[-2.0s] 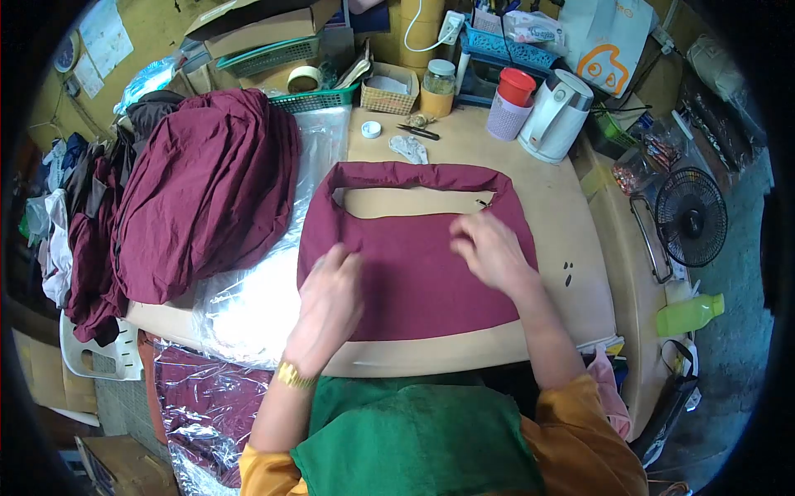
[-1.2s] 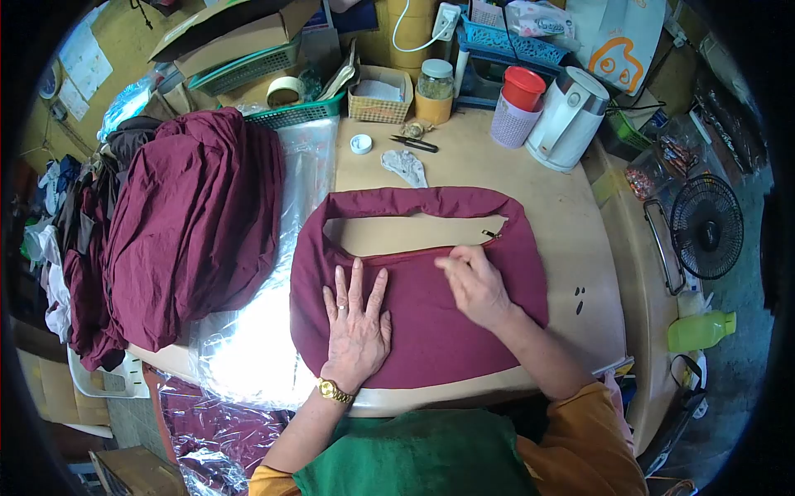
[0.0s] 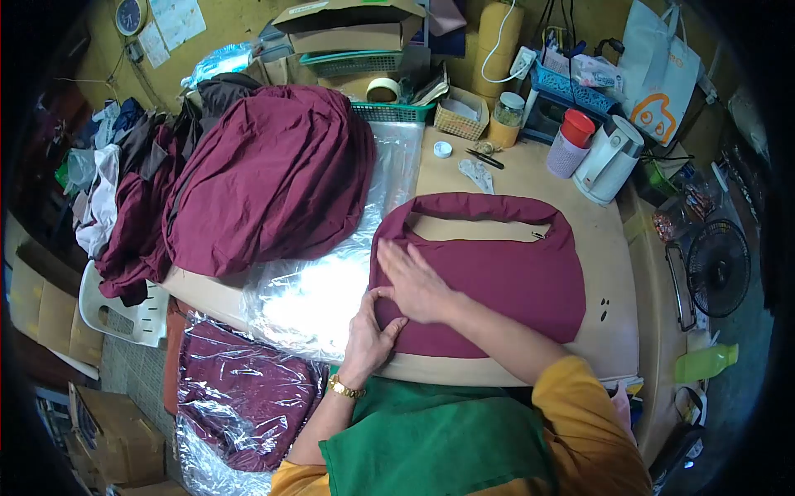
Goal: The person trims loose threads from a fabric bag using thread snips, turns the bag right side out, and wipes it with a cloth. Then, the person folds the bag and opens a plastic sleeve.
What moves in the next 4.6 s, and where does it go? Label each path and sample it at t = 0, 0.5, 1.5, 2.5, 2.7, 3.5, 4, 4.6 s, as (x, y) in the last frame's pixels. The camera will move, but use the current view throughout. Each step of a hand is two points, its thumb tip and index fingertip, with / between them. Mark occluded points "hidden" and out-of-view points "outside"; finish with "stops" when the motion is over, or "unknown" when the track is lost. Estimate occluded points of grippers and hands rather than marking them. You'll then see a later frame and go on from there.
left hand: (405, 319)/(389, 292) (434, 299)/(429, 254) (288, 331)/(289, 335) (291, 280)/(295, 279) (282, 287)/(280, 275) (268, 303)/(262, 301) (263, 314)/(264, 316) (270, 327)/(279, 339)
right hand: (385, 288)/(383, 252) (422, 276)/(418, 241) (306, 307)/(311, 296) (310, 361)/(302, 350) (296, 326)/(290, 302) (285, 312)/(276, 283) (288, 325)/(272, 296) (288, 318)/(277, 304)

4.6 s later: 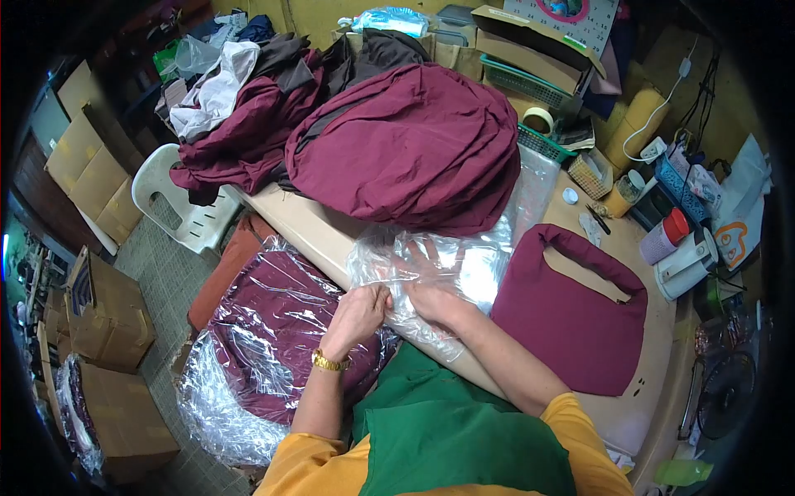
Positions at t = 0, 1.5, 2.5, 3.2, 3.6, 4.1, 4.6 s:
clear plastic sleeve: (430, 268) (389, 341) (495, 363) (537, 372) (546, 366) (527, 354) (545, 363)
left hand: (385, 288)/(384, 303) (505, 368)/(491, 358) (544, 317)/(544, 310) (554, 360)/(551, 356) (534, 383)/(527, 383) (430, 297)/(457, 301) (463, 341)/(473, 337)
right hand: (401, 287)/(390, 269) (487, 328)/(482, 332) (561, 317)/(559, 328) (628, 308)/(622, 315) (618, 322)/(612, 330) (647, 342)/(628, 359) (654, 339)/(643, 346)

